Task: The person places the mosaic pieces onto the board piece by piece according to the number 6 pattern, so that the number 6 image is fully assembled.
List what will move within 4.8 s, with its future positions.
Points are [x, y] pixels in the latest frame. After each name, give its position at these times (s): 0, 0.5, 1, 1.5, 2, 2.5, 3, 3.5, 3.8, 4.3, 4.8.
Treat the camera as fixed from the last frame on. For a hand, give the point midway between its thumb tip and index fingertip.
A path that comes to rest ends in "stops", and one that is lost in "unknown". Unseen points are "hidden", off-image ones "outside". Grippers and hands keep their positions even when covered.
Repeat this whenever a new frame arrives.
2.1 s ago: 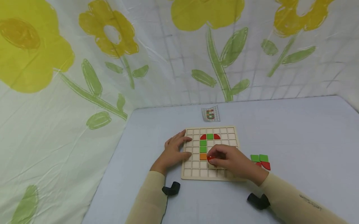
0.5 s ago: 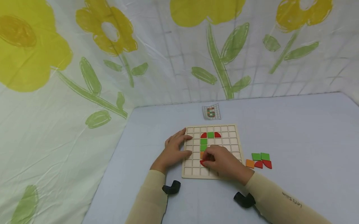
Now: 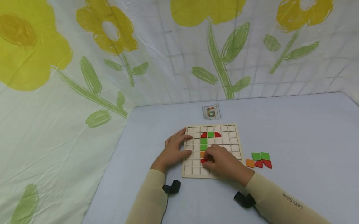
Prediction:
right hand: [201, 163] [202, 163] [200, 156] [207, 138] [218, 130] [232, 128] [248, 130] [251, 142] [249, 151] [249, 155] [250, 156]

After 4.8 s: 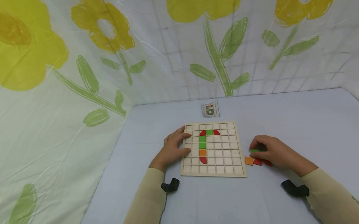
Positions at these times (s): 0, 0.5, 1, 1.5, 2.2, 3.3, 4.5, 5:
green square mosaic piece: [254, 152] [253, 148] [251, 148] [246, 149] [232, 156] [211, 160] stops
right hand: [249, 153] [247, 149] [248, 148] [242, 147] [228, 155] [208, 158] [206, 151] [213, 142]

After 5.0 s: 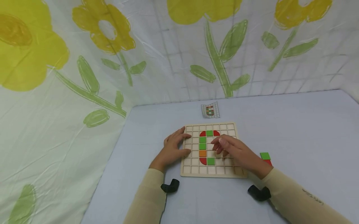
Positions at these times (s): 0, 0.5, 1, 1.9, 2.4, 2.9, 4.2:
orange square mosaic piece: [249, 162] [249, 162] [249, 162] [249, 162] [248, 161] [249, 157] [233, 149]
right hand: [213, 143] [224, 138] [238, 136] [242, 150] [243, 158] [244, 157] [230, 148]

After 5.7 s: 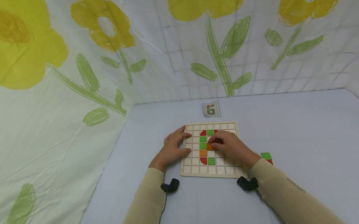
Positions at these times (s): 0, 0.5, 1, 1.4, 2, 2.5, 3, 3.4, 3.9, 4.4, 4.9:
right hand: [208, 145] [207, 149] [209, 147] [208, 146] [208, 135] [217, 127] [225, 126] [237, 130] [250, 136] [253, 152] [255, 160]

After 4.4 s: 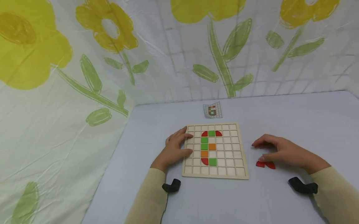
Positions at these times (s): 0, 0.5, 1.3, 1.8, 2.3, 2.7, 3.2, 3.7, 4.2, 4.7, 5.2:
red quarter-circle mosaic piece: [260, 164] [258, 160] [258, 150] [256, 145] [247, 147] [238, 149] [225, 141] [219, 139] [220, 146] stops
right hand: [254, 152] [256, 160] [253, 151] [251, 146] [243, 147] [234, 148] [221, 141] [215, 137] [217, 143] stops

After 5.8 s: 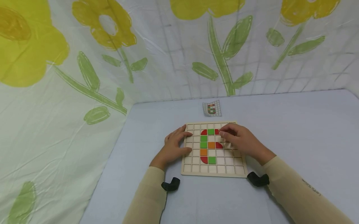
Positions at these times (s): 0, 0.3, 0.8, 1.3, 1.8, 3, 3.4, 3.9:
right hand: [218, 133] [220, 127] [228, 119] [240, 121] [254, 128] [261, 148] [262, 152] [261, 154]

